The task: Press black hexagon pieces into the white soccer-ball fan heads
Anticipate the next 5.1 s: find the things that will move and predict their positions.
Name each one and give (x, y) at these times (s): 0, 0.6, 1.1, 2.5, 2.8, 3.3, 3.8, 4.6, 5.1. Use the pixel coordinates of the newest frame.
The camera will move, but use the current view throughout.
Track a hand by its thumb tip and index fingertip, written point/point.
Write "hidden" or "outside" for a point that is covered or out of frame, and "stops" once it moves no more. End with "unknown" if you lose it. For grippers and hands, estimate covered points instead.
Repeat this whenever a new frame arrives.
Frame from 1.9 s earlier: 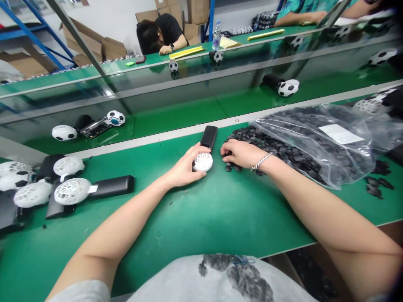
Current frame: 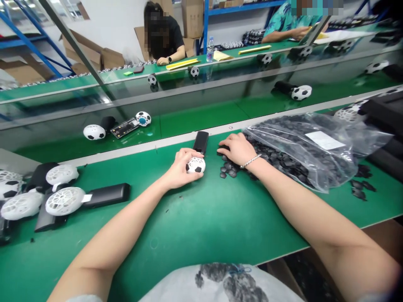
soccer-ball fan with black handle: (197, 160) (188, 154) (193, 158) (197, 166) stops
small black hexagon piece: hidden hidden (218, 156) (203, 170) (202, 171) (201, 173) (199, 174) (203, 170) (200, 174)
left hand: (200, 175)/(202, 158) (194, 167)/(192, 151) (197, 172)/(195, 154) (203, 175)/(202, 161) (202, 178)/(203, 161) stops
right hand: (218, 147)/(218, 147) (214, 154)/(215, 154) (221, 154)/(218, 156) (203, 171)/(204, 170) (203, 171)/(204, 170) (202, 173)/(202, 175) (202, 170)/(198, 174) (211, 171)/(203, 174) (202, 172)/(199, 174)

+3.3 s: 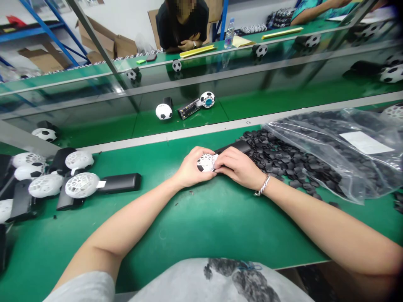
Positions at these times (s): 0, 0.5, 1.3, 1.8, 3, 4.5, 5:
soccer-ball fan with black handle: (209, 161) (207, 161) (211, 160) (208, 160) (211, 159) (210, 160) (218, 153)
small black hexagon piece: (215, 169) (213, 170) (219, 166) (214, 170) (223, 166) (215, 168) hidden
left hand: (215, 174)/(214, 156) (215, 175)/(215, 157) (215, 174)/(215, 156) (215, 174)/(216, 156) (215, 174)/(216, 156) (216, 173)/(216, 156) (215, 161)/(217, 149)
right hand: (216, 169)/(216, 171) (217, 166)/(212, 170) (228, 168)/(219, 171) (217, 169)/(213, 170) (232, 172)/(225, 177) (214, 168)/(216, 161) (222, 164)/(225, 158)

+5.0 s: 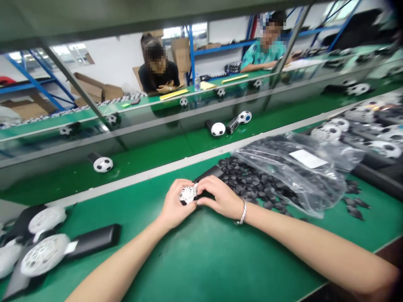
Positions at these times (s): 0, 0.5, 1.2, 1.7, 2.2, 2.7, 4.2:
soccer-ball fan with black handle: (191, 192) (175, 143) (192, 146) stops
soccer-ball fan with black handle: (216, 128) (216, 128) (200, 164) (187, 192) (192, 191) (196, 192) (190, 189)
left hand: (194, 197)/(193, 184) (202, 138)/(196, 123) (208, 173)/(212, 156) (187, 224)/(187, 193) (199, 207)/(187, 184) (203, 210)/(197, 183) (183, 205)/(193, 180)
right hand: (199, 199)/(201, 193) (227, 192)/(226, 184) (234, 187)/(231, 185) (218, 189)/(216, 189) (210, 192)/(209, 193) (202, 208)/(205, 210) (207, 193)/(208, 191)

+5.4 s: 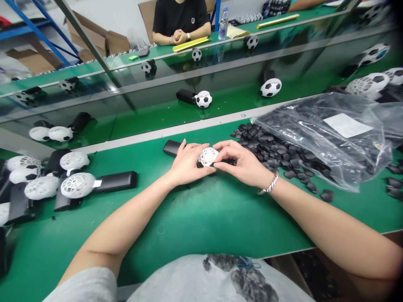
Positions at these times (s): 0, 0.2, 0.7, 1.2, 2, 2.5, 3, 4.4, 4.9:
soccer-ball fan with black handle: (204, 156) (204, 156) (205, 156) (207, 156) (206, 154) (205, 154) (209, 154) (205, 150) (206, 147)
left hand: (216, 170)/(211, 147) (218, 171)/(212, 146) (218, 170)/(212, 146) (217, 172)/(215, 149) (208, 172)/(213, 149) (207, 173)/(214, 149) (215, 173)/(220, 150) (210, 166)/(210, 144) (205, 160)/(204, 140)
right hand: (216, 165)/(218, 165) (216, 165)/(218, 164) (216, 165)/(217, 159) (214, 165)/(209, 150) (225, 147)/(222, 147) (228, 153)/(223, 152) (221, 161)/(219, 162) (231, 158)/(230, 159) (227, 154)/(226, 156)

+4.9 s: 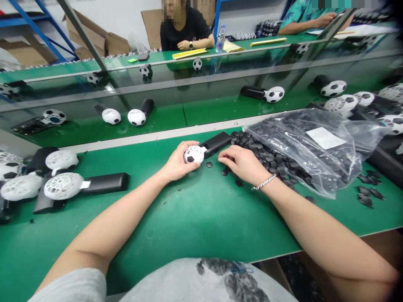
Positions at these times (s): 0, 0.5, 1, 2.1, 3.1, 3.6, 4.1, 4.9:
soccer-ball fan with black handle: (200, 152) (191, 153) (189, 155) (195, 102) (304, 90) stops
soccer-ball fan with black handle: (110, 115) (110, 115) (110, 115) (134, 109) (116, 147) stops
soccer-ball fan with black handle: (139, 115) (139, 115) (139, 115) (139, 115) (161, 92) (208, 179) (197, 147) (205, 151)
left hand: (198, 165)/(198, 145) (197, 166)/(200, 147) (203, 169)/(202, 151) (162, 113)/(151, 96) (142, 153)/(133, 131) (201, 186)/(211, 161) (196, 158)/(191, 138) (204, 164)/(205, 139)
right hand: (220, 160)/(218, 161) (211, 164)/(209, 164) (205, 163)/(202, 165) (217, 117)/(217, 107) (187, 117)/(183, 105) (214, 198)/(199, 181) (233, 150)/(232, 151) (224, 154)/(223, 155)

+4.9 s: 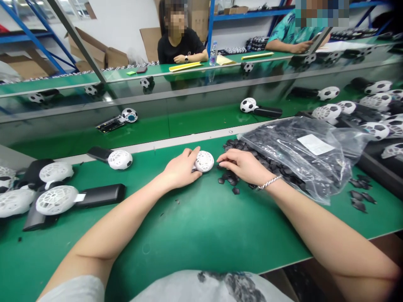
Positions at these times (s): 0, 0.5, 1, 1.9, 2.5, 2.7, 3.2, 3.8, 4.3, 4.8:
soccer-ball fan with black handle: (200, 163) (196, 167) (196, 166) (191, 164) (197, 166) (197, 168) (198, 169) (198, 168) (199, 163) (202, 167)
left hand: (201, 173)/(201, 148) (207, 176)/(205, 150) (209, 175)/(206, 152) (184, 166)/(199, 150) (206, 179)/(207, 153) (205, 180)/(207, 154) (212, 180)/(209, 157) (211, 179)/(209, 159) (204, 176)/(204, 155) (205, 181)/(212, 161)
right hand: (220, 163)/(219, 164) (211, 169)/(210, 170) (208, 172)/(209, 171) (221, 165)/(221, 166) (220, 165)/(218, 165) (214, 170)/(216, 172) (209, 175)/(212, 175) (209, 175)/(210, 163) (229, 159)/(230, 161) (228, 165)/(227, 168)

